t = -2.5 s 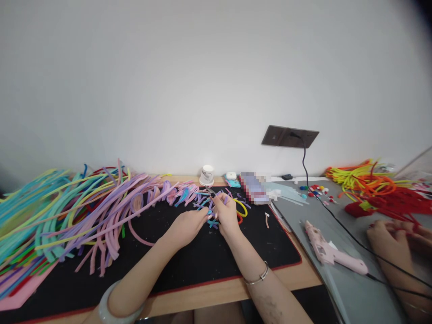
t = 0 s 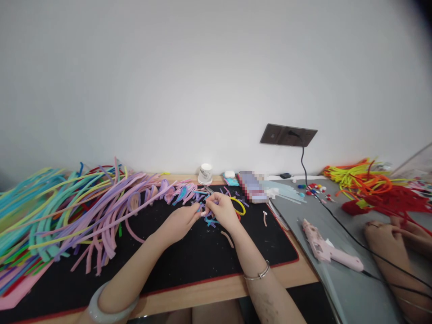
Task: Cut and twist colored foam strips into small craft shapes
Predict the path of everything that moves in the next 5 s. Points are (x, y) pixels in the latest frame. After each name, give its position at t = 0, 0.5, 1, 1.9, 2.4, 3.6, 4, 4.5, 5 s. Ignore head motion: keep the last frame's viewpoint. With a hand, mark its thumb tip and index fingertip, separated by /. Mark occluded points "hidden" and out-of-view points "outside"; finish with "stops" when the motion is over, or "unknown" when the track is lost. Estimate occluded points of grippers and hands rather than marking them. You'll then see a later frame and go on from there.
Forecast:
bunch of short purple strips: (209, 205) (206, 209) (207, 208) (208, 204) (206, 195) (208, 203) (210, 200) (210, 201) (211, 205)
left hand: (201, 212)/(197, 218) (204, 218)/(199, 220) (204, 218)/(200, 219) (204, 213)/(197, 219) (196, 204)/(192, 215) (198, 207)/(197, 218) (196, 199)/(200, 214) (200, 205)/(196, 216) (203, 212)/(195, 220)
right hand: (207, 202)/(207, 205) (207, 201)/(207, 204) (209, 199)/(209, 203) (210, 196)/(212, 201) (213, 196)/(211, 193) (204, 211)/(203, 206) (206, 205)/(202, 202) (201, 209)/(204, 204) (198, 212)/(203, 215)

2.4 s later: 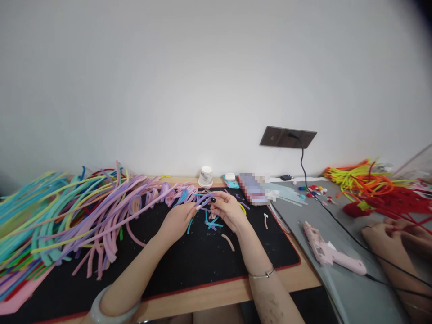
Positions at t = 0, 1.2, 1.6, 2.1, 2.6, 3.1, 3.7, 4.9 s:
bunch of short purple strips: (207, 198) (209, 206) (210, 202) (211, 204) (212, 208) (211, 200) (213, 204) (208, 201)
left hand: (197, 207)/(193, 218) (199, 210)/(198, 221) (197, 202)/(201, 217) (201, 208)/(196, 219) (204, 215)/(196, 223) (203, 211)/(198, 220) (199, 214)/(199, 221) (202, 206)/(199, 216)
right hand: (213, 199)/(212, 196) (205, 214)/(203, 209) (207, 208)/(203, 205) (202, 212)/(205, 207) (198, 215)/(204, 218) (203, 206)/(212, 216) (203, 209)/(209, 220) (206, 215)/(208, 212)

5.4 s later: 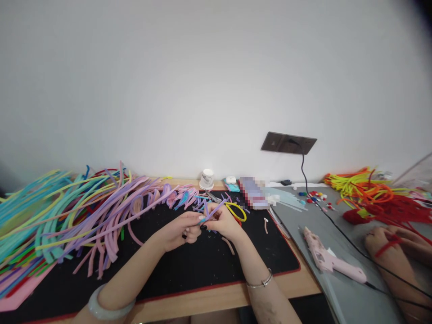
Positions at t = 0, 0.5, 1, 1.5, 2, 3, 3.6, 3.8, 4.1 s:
red and yellow handled scissors: (232, 211) (232, 211) (232, 211) (232, 211) (232, 211) (232, 211) (225, 206) stops
bunch of short blue strips: (200, 221) (201, 225) (201, 219) (202, 223) (197, 214) (201, 211) (193, 197) (193, 196) (188, 195)
bunch of short purple strips: (215, 210) (219, 215) (218, 207) (220, 204) (192, 196) (186, 199) (170, 196) (170, 196) (166, 196)
left hand: (203, 217)/(197, 226) (204, 225)/(195, 228) (207, 216)/(206, 225) (209, 219)/(211, 223) (201, 206)/(195, 211) (198, 205)/(198, 207) (186, 197)/(184, 201) (184, 197)/(182, 202) (180, 195)/(178, 199)
right hand: (200, 228)/(208, 220) (201, 221)/(212, 228) (206, 210)/(214, 216) (208, 204)/(216, 215) (203, 217)/(202, 214) (209, 217)/(200, 214) (228, 211)/(228, 205) (234, 218)/(232, 209) (234, 216)/(235, 213)

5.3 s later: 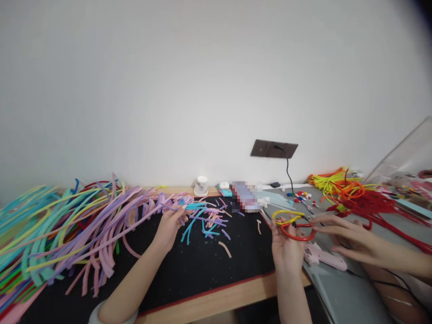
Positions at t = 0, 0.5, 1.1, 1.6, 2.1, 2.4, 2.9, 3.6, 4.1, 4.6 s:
red and yellow handled scissors: (283, 222) (315, 211) hidden hidden hidden hidden hidden hidden hidden hidden
bunch of short blue strips: (194, 208) (199, 208) (214, 212) (214, 211) (211, 213) stops
bunch of short purple strips: (172, 208) (178, 211) (189, 215) (193, 234) (194, 236) (194, 231) (198, 234) (196, 235) stops
left hand: (188, 207)/(186, 210) (192, 208)/(190, 211) (201, 217)/(201, 218) (195, 211)/(202, 215) (204, 222)/(204, 227) (205, 219)/(203, 222) (205, 220)/(201, 224) (204, 222)/(196, 225) stops
right hand: (290, 221)/(292, 217) (307, 220)/(312, 219) (202, 211)/(207, 221) (207, 213)/(217, 217) (203, 217)/(213, 222) (202, 213)/(207, 220) (204, 213)/(207, 215) (202, 215)/(206, 218) (203, 216)/(205, 216) (203, 219)/(201, 215)

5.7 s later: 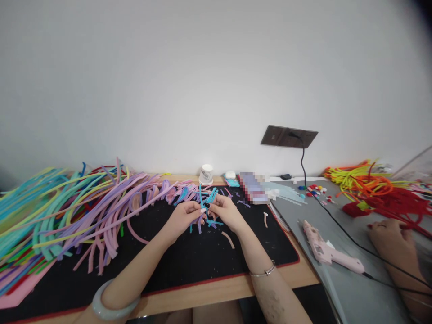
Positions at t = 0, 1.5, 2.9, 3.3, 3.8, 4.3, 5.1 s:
bunch of short blue strips: (209, 200) (203, 204) (212, 207) (211, 208) (194, 194) (205, 203) (209, 209)
bunch of short purple strips: (200, 225) (200, 232) (201, 234) (200, 235) (197, 216) (200, 235) (199, 247)
left hand: (208, 210)/(203, 214) (210, 219)/(206, 224) (211, 221)/(200, 231) (212, 221)/(209, 228) (201, 202)/(198, 210) (208, 214)/(201, 225) (210, 223)/(204, 235)
right hand: (206, 205)/(209, 207) (203, 210)/(209, 211) (207, 207)/(213, 207) (205, 210)/(213, 209) (200, 221)/(204, 225) (209, 206)/(214, 207) (203, 212)/(208, 224)

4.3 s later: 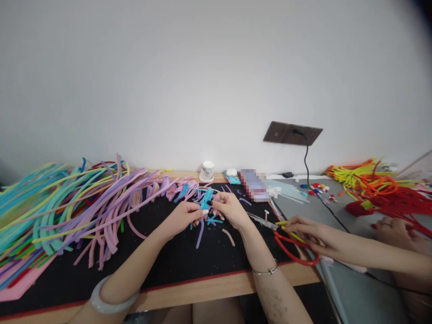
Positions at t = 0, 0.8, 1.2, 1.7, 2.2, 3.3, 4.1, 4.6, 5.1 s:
bunch of short blue strips: (206, 200) (209, 206) (212, 208) (227, 193) (214, 202) (212, 209) (208, 207) (202, 202) (202, 200)
bunch of short purple strips: (200, 232) (199, 244) (200, 241) hidden hidden hidden hidden hidden hidden
left hand: (208, 211)/(201, 222) (210, 220)/(204, 232) (211, 220)/(206, 230) (217, 226)/(216, 236) (207, 203)/(206, 216) (211, 217)/(206, 228) (210, 212)/(203, 224) (203, 198)/(202, 212) (202, 200)/(201, 196)
right hand: (209, 203)/(215, 204) (203, 209)/(208, 221) (205, 205)/(215, 217) (224, 188)/(228, 204) (211, 195)/(214, 211) (206, 203)/(213, 213) (210, 200)/(213, 203) (209, 194)/(210, 201) (211, 193)/(212, 198)

